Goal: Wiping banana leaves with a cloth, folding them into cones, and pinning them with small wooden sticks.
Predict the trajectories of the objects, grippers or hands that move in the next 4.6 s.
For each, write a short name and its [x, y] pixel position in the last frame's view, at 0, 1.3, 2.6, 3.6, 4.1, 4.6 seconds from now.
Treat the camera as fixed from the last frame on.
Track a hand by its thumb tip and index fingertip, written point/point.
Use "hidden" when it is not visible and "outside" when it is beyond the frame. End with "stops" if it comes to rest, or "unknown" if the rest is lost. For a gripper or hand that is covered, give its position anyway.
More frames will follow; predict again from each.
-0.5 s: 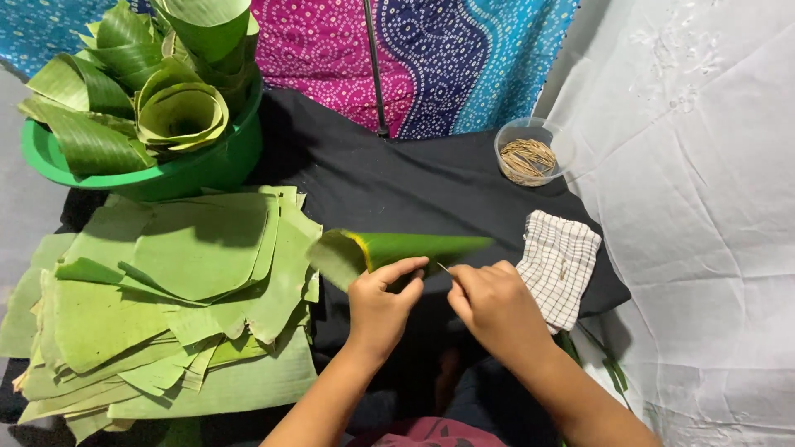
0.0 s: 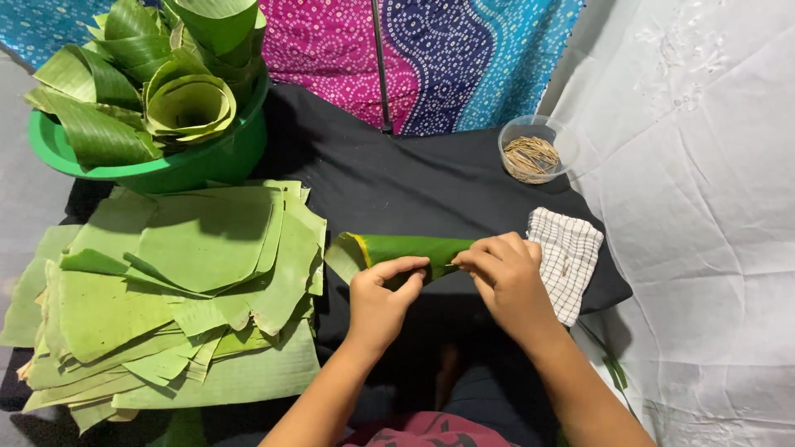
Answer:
rolled banana leaf cone: [395, 253] [365, 258] [385, 245] [364, 235] [364, 238] [404, 368]
left hand: [422, 277]/[429, 261] [404, 293]/[407, 271] [400, 298]/[370, 263] [358, 279]/[352, 234] [337, 259]/[382, 251] [320, 340]/[398, 309]
right hand: [464, 263]/[455, 262] [427, 270]/[450, 275] [386, 331]/[386, 304] [394, 316]/[381, 304] [375, 329]/[385, 333] [359, 322]/[374, 295]

